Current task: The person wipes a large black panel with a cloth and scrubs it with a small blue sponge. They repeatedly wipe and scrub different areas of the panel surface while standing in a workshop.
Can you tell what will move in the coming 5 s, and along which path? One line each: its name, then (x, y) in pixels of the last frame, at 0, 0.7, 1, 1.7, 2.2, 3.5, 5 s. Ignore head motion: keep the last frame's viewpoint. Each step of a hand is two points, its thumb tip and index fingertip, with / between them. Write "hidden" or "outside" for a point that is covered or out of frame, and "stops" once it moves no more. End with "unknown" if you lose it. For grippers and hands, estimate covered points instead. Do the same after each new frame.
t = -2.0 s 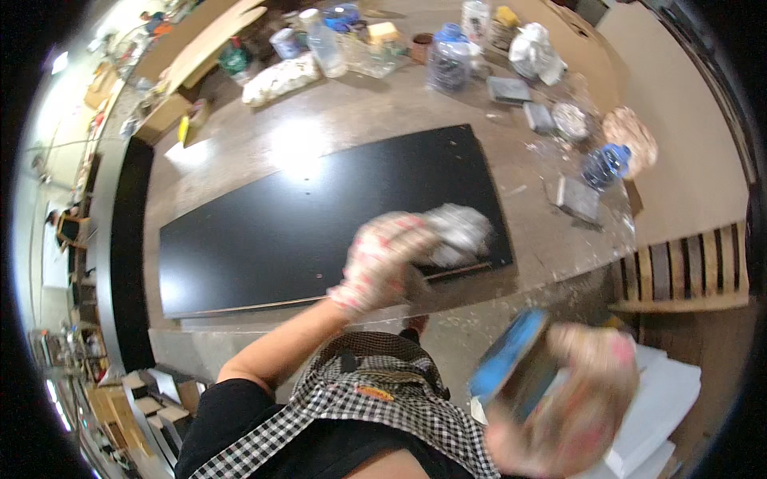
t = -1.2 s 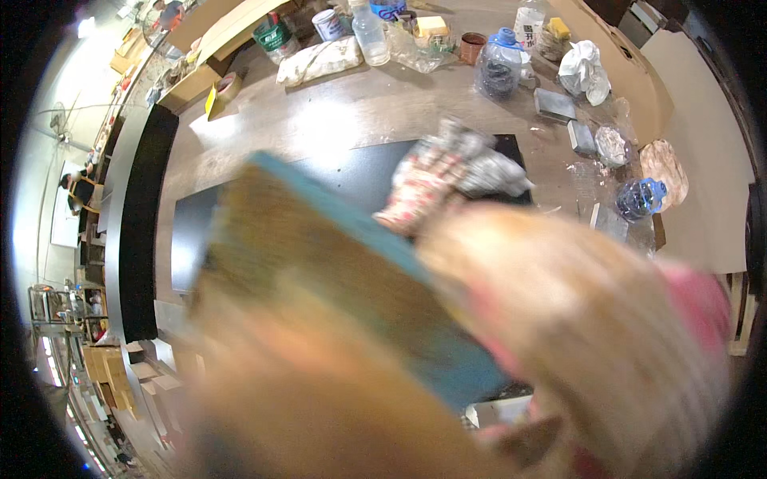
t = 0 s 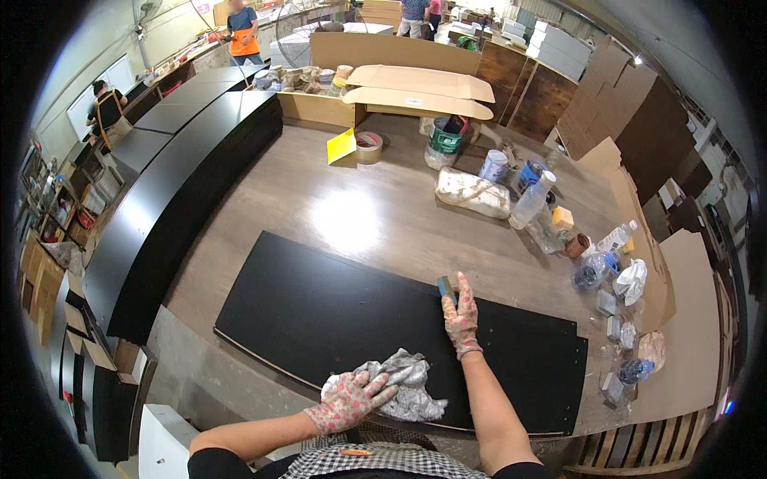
gray-white cloth rag: (401, 386) (417, 397) (281, 275) (260, 253) (219, 236) (223, 291) (188, 270)
small blue sanding sponge: (447, 291) (527, 317) (599, 361) (643, 351) (650, 415) (597, 353) (328, 257)
long black panel: (389, 341) (426, 362) (425, 366) (420, 352) (424, 385) (372, 352) (314, 336)
left hand: (370, 411)/(394, 388) (379, 403)/(403, 391) (268, 289)/(262, 273) (252, 260)/(246, 250) (217, 257)/(221, 245) (215, 300)/(204, 287) (187, 279)/(187, 273)
right hand: (445, 298)/(461, 272) (525, 324)/(541, 305) (597, 365)/(612, 361) (649, 356)/(652, 349) (651, 411)/(656, 406) (597, 356)/(613, 352) (332, 266)/(331, 246)

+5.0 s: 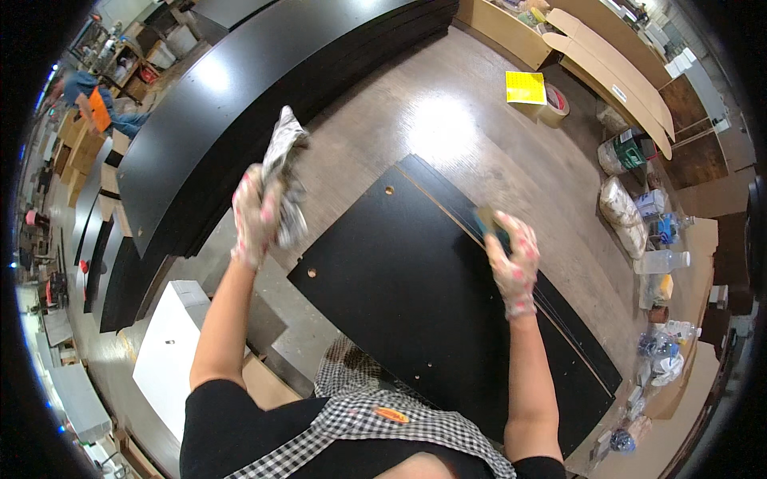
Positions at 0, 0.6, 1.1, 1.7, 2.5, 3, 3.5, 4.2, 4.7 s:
gray-white cloth rag: (285, 174) (452, 333) (457, 323) (383, 204) (419, 341) (423, 350) (463, 362) (530, 350) (530, 348)
small blue sanding sponge: (489, 226) (426, 180) (466, 226) (506, 276) (404, 176) (515, 278) (541, 308) (597, 390) (604, 389)
long black panel: (437, 311) (446, 306) (459, 303) (439, 358) stops
left hand: (281, 186)/(282, 176) (424, 358)/(421, 347) (420, 363)/(437, 332) (352, 236)/(364, 202) (408, 343)/(411, 328) (405, 350)/(409, 336) (443, 355)/(473, 339) (522, 338)/(547, 317) (521, 338)/(542, 323)
right hand: (490, 239)/(499, 216) (432, 196)/(435, 174) (278, 307)/(265, 285) (497, 288)/(523, 271) (401, 185)/(404, 167) (514, 301)/(521, 280) (535, 330)/(544, 316) (591, 392)/(601, 386) (600, 393)/(607, 388)

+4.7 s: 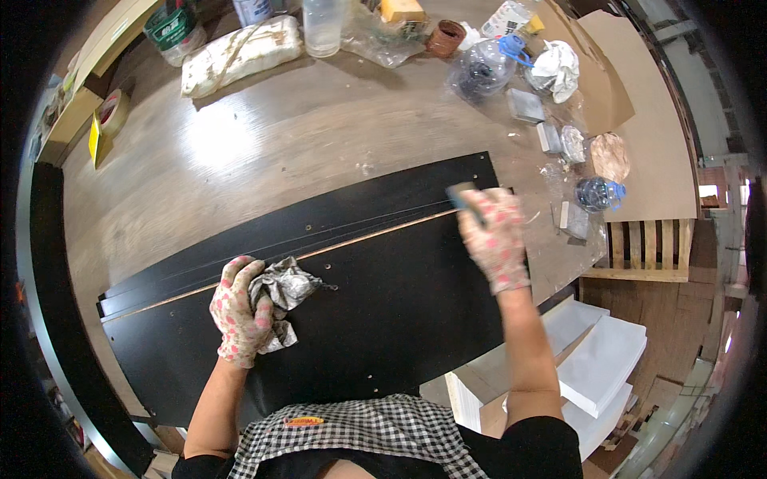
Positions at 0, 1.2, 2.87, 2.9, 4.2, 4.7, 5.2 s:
gray-white cloth rag: (283, 292) (273, 366) (374, 201) (375, 201) (375, 193) (381, 197) (191, 263)
small blue sanding sponge: (465, 200) (276, 261) (491, 170) (489, 169) (524, 337) (519, 321) (424, 373)
left hand: (261, 299)/(258, 266) (260, 376)/(256, 362) (360, 244)/(372, 207) (361, 244)/(372, 207) (353, 229)/(370, 193) (361, 233)/(376, 197) (186, 295)/(184, 264)
right hand: (465, 210)/(467, 196) (282, 277)/(278, 259) (490, 193)/(498, 176) (488, 186)/(494, 168) (517, 350)/(534, 334) (501, 337)/(528, 320) (414, 382)/(436, 374)

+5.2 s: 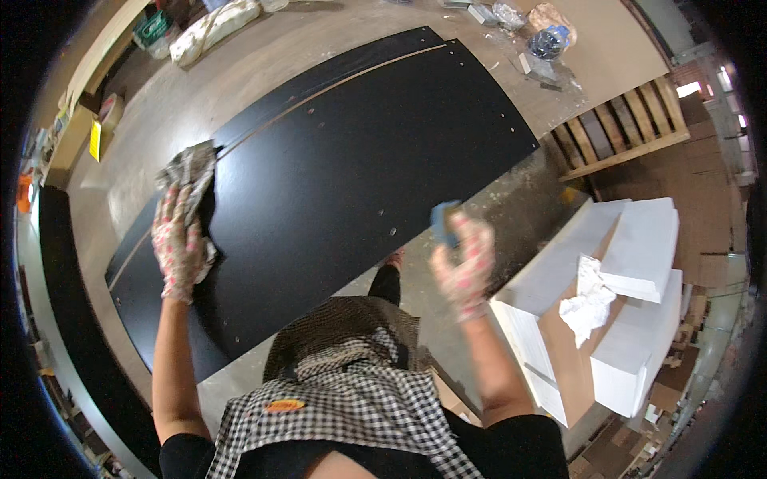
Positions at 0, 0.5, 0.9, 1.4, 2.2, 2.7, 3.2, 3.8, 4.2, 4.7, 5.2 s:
gray-white cloth rag: (192, 186) (141, 317) (227, 417) (261, 397) (253, 222) (508, 149) (177, 308) (132, 268) (237, 149) (472, 141) (151, 344)
small blue sanding sponge: (447, 224) (295, 333) (178, 396) (247, 344) (527, 88) (517, 71) (515, 66) (512, 61) (505, 68) (540, 91) (366, 200)
long black panel: (330, 198) (330, 198) (330, 198) (330, 198) (330, 198) (330, 198) (330, 198) (330, 198) (330, 198) (330, 198) (292, 204)
left hand: (188, 223)/(185, 187) (140, 351)/(128, 334) (222, 425)/(216, 416) (250, 403)/(248, 392) (259, 249)/(232, 222) (518, 181)/(513, 156) (209, 328)/(180, 319) (149, 286)/(134, 275) (269, 169)/(243, 134) (477, 190)/(494, 142) (164, 342)/(147, 341)
right hand: (442, 245)/(458, 214) (307, 349)/(292, 327) (197, 406)/(177, 391) (267, 358)/(242, 337) (533, 100)/(533, 82) (533, 82)/(517, 64) (469, 63)/(475, 46) (514, 67)/(525, 54) (505, 75)/(518, 56) (547, 101)/(532, 87) (391, 198)/(357, 186)

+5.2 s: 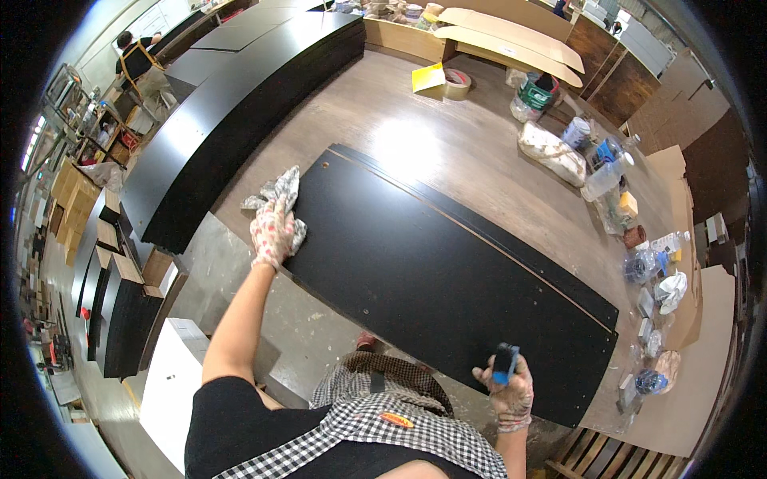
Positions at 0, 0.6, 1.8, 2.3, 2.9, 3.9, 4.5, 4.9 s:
gray-white cloth rag: (280, 204) (270, 292) (153, 342) (156, 335) (155, 283) (155, 253) (147, 260) (149, 162)
small blue sanding sponge: (505, 363) (499, 389) (292, 203) (237, 132) (237, 103) (369, 174) (362, 171) (257, 150)
long black panel: (437, 281) (440, 318) (262, 201) (220, 166) (226, 126) (217, 135) (207, 122) (209, 126)
left hand: (289, 218)/(281, 198) (281, 281)/(276, 279) (153, 327)/(151, 315) (145, 313)/(147, 302) (149, 263)/(149, 258) (158, 237)/(156, 246) (149, 242)/(146, 243) (144, 156)/(147, 144)
right hand: (516, 378)/(508, 351) (506, 403)/(505, 383) (306, 222)/(302, 182) (243, 135)/(243, 120) (240, 104)/(243, 94) (373, 180)/(375, 171) (368, 175)/(368, 167) (256, 162)/(268, 136)

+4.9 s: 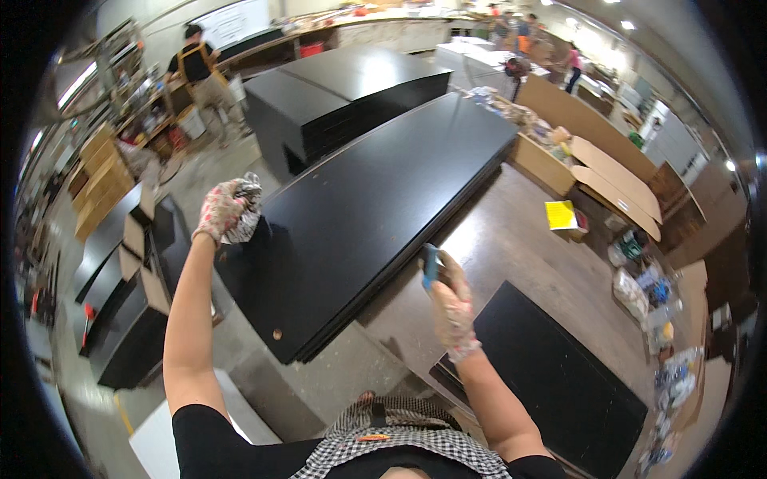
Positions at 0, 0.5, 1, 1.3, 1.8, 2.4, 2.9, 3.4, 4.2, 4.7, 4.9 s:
gray-white cloth rag: (244, 210) (290, 194) (346, 146) (513, 354) (527, 392) (526, 416) (530, 406) (532, 404) (535, 407) (540, 413) (518, 409)
small blue sanding sponge: (430, 266) (399, 235) (515, 317) (583, 361) (543, 329) (513, 311) (571, 363) (607, 405) (587, 385) (578, 379) (540, 337)
long black panel: (366, 210) (383, 198) (416, 188) stops
left hand: (241, 200)/(246, 184) (304, 183)/(295, 183) (356, 133)/(358, 125) (517, 357)/(518, 331) (509, 411)/(527, 391) (508, 421)/(530, 401) (509, 417)/(530, 401) (509, 416)/(535, 397) (527, 416)/(540, 394) (516, 424)/(541, 407) (497, 421)/(521, 400)
right hand: (433, 282)/(442, 251) (400, 254)/(426, 223) (524, 326)/(519, 305) (584, 371)/(586, 356) (546, 340)/(548, 325) (518, 328)/(519, 312) (568, 375)/(573, 362) (604, 410)/(609, 402) (580, 395)/(586, 394) (572, 387)/(582, 376) (535, 345)/(541, 335)

